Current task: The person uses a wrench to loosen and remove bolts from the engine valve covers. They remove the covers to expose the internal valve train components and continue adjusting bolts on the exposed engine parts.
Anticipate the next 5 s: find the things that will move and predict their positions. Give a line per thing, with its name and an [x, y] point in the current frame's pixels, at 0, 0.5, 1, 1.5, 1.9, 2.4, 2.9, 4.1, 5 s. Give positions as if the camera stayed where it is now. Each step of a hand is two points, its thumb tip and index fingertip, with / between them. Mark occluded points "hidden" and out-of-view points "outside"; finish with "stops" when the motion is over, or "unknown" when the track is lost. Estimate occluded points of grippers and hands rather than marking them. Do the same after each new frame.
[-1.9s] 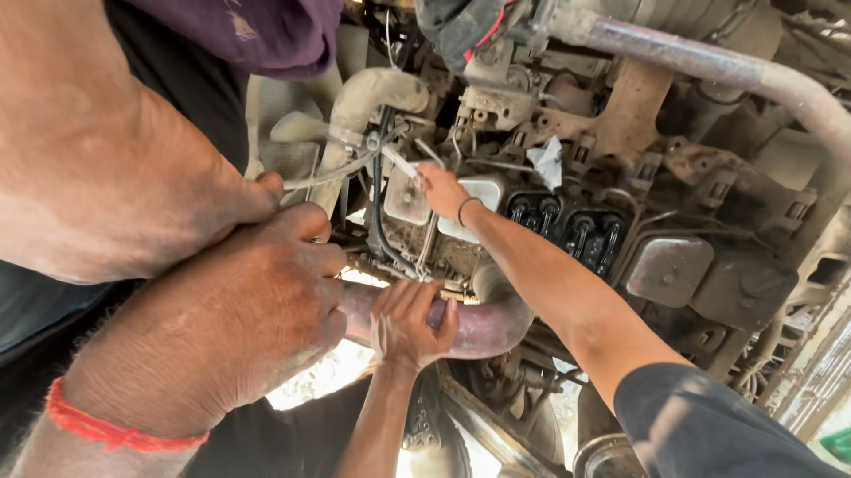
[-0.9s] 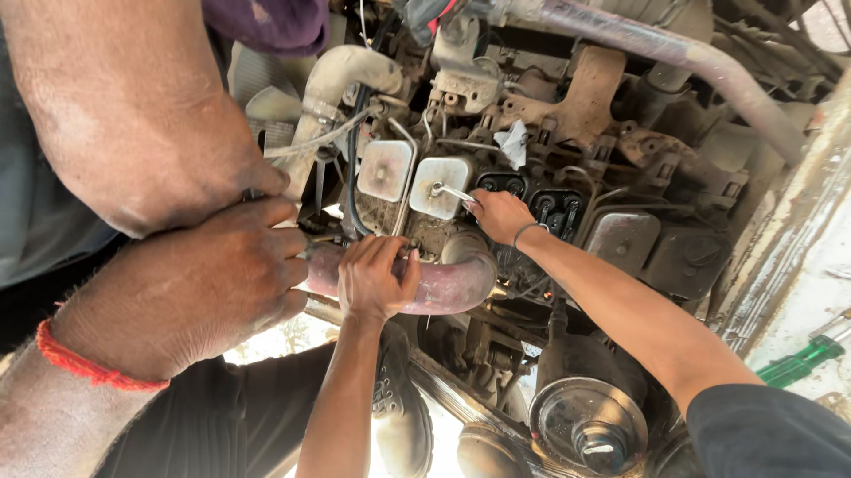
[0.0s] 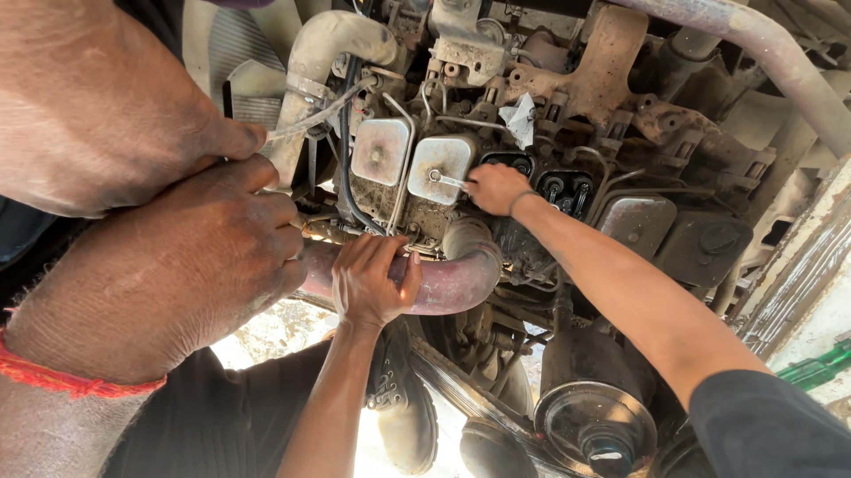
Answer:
silver ring wrench: [468, 186] [450, 124] [476, 188] [441, 131] [474, 187] [509, 153] [428, 110] [510, 184] [486, 185]
left hand: [413, 250]/[405, 243] [423, 258]/[412, 246] [423, 255]/[415, 245] [430, 253]/[418, 245] [424, 255]/[414, 245] [427, 256]/[416, 243] [426, 255]/[415, 241] stops
right hand: [465, 186]/[472, 190] [448, 181]/[454, 177] [445, 180]/[458, 194] [438, 188]/[447, 185] [446, 185]/[457, 181] [443, 177]/[455, 173] [435, 186]/[443, 173] [442, 180]/[455, 182] [443, 185]/[458, 182]

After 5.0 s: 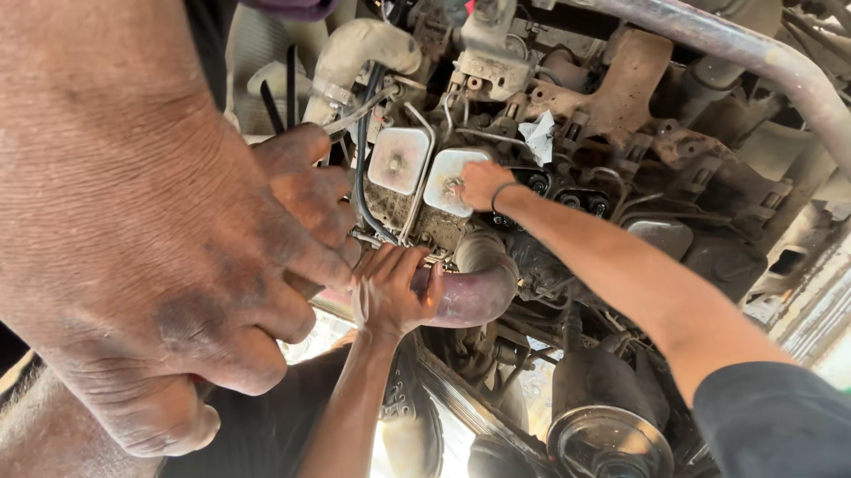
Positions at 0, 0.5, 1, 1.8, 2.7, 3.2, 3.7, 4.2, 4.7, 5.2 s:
silver ring wrench: [495, 193] [441, 119] [485, 199] [449, 141] [372, 173] [478, 198] [396, 153] [417, 258] [421, 280] [413, 282]
valve cover bolt: [452, 186] [451, 189] [450, 192] hidden [446, 190] [446, 191] [440, 195] [434, 200] [449, 184] [445, 176]
left hand: [436, 262]/[425, 252] [436, 267]/[425, 254] [434, 262]/[424, 255] [435, 265]/[424, 255] [437, 266]/[423, 257] [434, 265]/[423, 258] [433, 264]/[419, 237] [423, 275]/[414, 244] [431, 255]/[411, 270] [424, 248]/[408, 267]
right hand: [451, 192]/[466, 189] [443, 193]/[441, 187] [453, 192]/[467, 194] [437, 211]/[443, 204] [415, 227]/[418, 225] [450, 190]/[466, 203] [439, 198]/[439, 197] [479, 294]/[466, 281] [454, 188]/[473, 179] [444, 182]/[452, 177]

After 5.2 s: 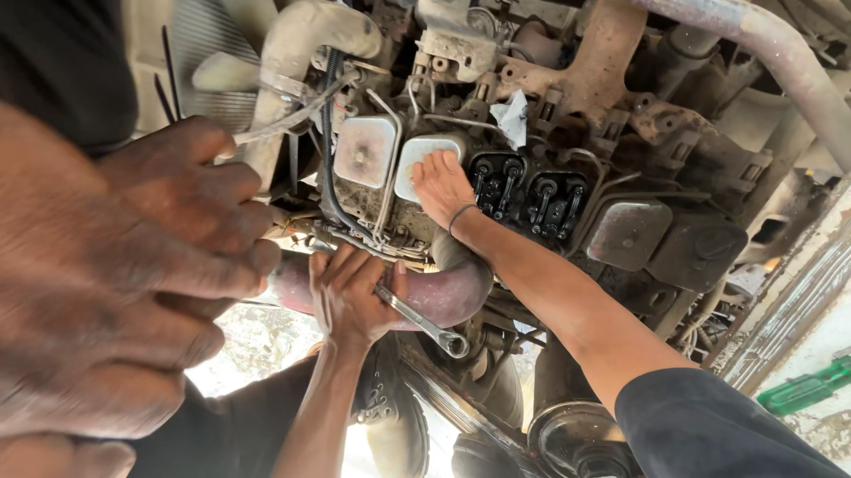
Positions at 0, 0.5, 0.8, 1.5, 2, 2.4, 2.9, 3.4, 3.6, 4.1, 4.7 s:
silver ring wrench: [388, 297] [389, 299] [394, 301] [390, 304] [398, 308] [414, 301] [426, 294] [416, 292] [414, 298] [411, 299] [402, 305]
left hand: [399, 261]/[382, 281] [400, 265]/[382, 283] [400, 267]/[381, 289] [397, 265]/[378, 288] [400, 266]/[379, 291] [404, 268]/[389, 287] [406, 270]/[394, 265] [389, 252]/[385, 260] [386, 254]/[382, 265] [384, 249]/[378, 268] [379, 253]/[372, 273]
right hand: [422, 180]/[430, 174] [428, 180]/[428, 173] [422, 182]/[431, 177] [429, 185]/[436, 173] [423, 186]/[442, 183] [403, 172]/[421, 170] [383, 178]/[394, 164] [394, 183]/[400, 167] [394, 184]/[400, 169] [406, 184]/[406, 170] [418, 175]/[430, 164]

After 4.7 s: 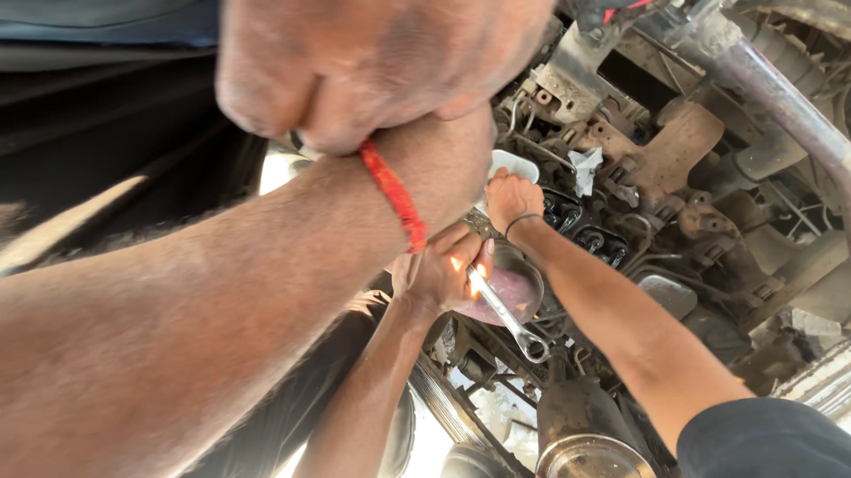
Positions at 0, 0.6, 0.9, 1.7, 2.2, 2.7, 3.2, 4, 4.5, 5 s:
silver ring wrench: [488, 295] [481, 295] [481, 298] [478, 297] [478, 301] [481, 294] [481, 302] [484, 305] [475, 277] [428, 268]
square metal valve cover: [509, 177] [509, 177] [509, 177] [509, 177] [509, 177] [509, 177] [507, 187] [512, 183] [732, 171] outside
left hand: [488, 240]/[469, 255] [487, 244]/[464, 264] [488, 246]/[465, 265] [488, 246]/[470, 259] [488, 245]/[468, 264] [487, 243]/[469, 258] [488, 249]/[467, 266] [494, 260]/[476, 257] [476, 240]/[460, 255] [437, 242]/[419, 250]
right hand: [487, 188]/[500, 183] [497, 197]/[498, 191] [483, 199]/[497, 193] [488, 199]/[498, 185] [488, 194]/[503, 190] [500, 193]/[497, 188] [478, 226]/[497, 155] [489, 220]/[502, 139] [689, 222]/[791, 91] outside

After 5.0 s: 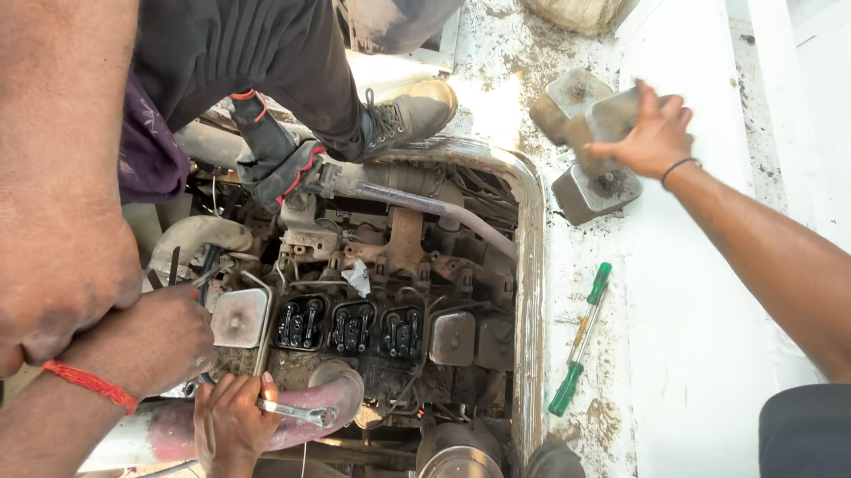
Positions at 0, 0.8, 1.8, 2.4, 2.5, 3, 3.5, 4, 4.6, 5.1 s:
silver ring wrench: [273, 406] [266, 407] [289, 397] [279, 385] [286, 378] [446, 287] [445, 330] [474, 308] [451, 256] [454, 260]
square metal valve cover: [612, 127] [638, 72] hidden hidden hidden hidden hidden hidden hidden hidden
left hand: [269, 380]/[259, 396] [262, 374]/[254, 396] [286, 392]/[274, 389] [279, 380]/[270, 367] [283, 380]/[258, 348] [273, 361]/[262, 345] [265, 358]/[259, 351] stops
right hand: [588, 158]/[637, 84] [599, 137]/[629, 120] [416, 360]/[425, 339] [289, 398]/[285, 368] [301, 388]/[293, 361] [453, 297]/[453, 304] [451, 337]/[452, 357] [479, 304]/[472, 316] [455, 257]/[452, 265] [460, 260]/[456, 266]

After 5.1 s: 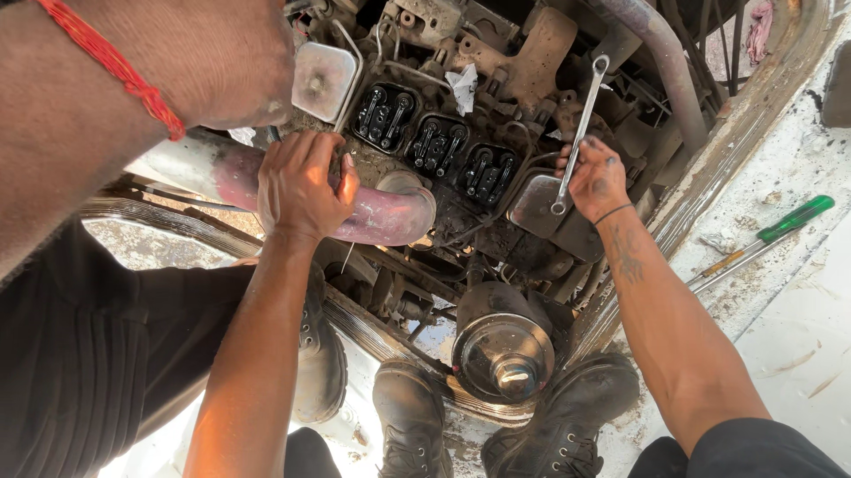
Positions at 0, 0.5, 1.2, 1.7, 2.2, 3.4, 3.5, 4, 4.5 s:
silver ring wrench: [580, 135] [583, 156] [584, 155] [574, 165] [483, 164] [598, 172] [607, 188] [616, 189] [516, 239]
valve cover bolt: [557, 208] [548, 214] [546, 211] [541, 216] hidden [554, 220] [552, 204] [560, 215] [565, 211]
left hand: [345, 157]/[338, 147] [345, 157]/[336, 146] [345, 154]/[338, 141] [345, 155]/[341, 141] [361, 158]/[358, 139] [354, 162]/[349, 145] [354, 161]/[350, 144] [378, 159]/[365, 129] [468, 129]/[465, 116]
right hand: [586, 138]/[578, 144] [581, 154]/[578, 155] [580, 153]/[573, 156] [608, 94]/[600, 107] [470, 158]/[468, 163] [604, 162]/[596, 157] [633, 170]/[625, 167] [620, 159]/[618, 154] [499, 250]/[495, 249]

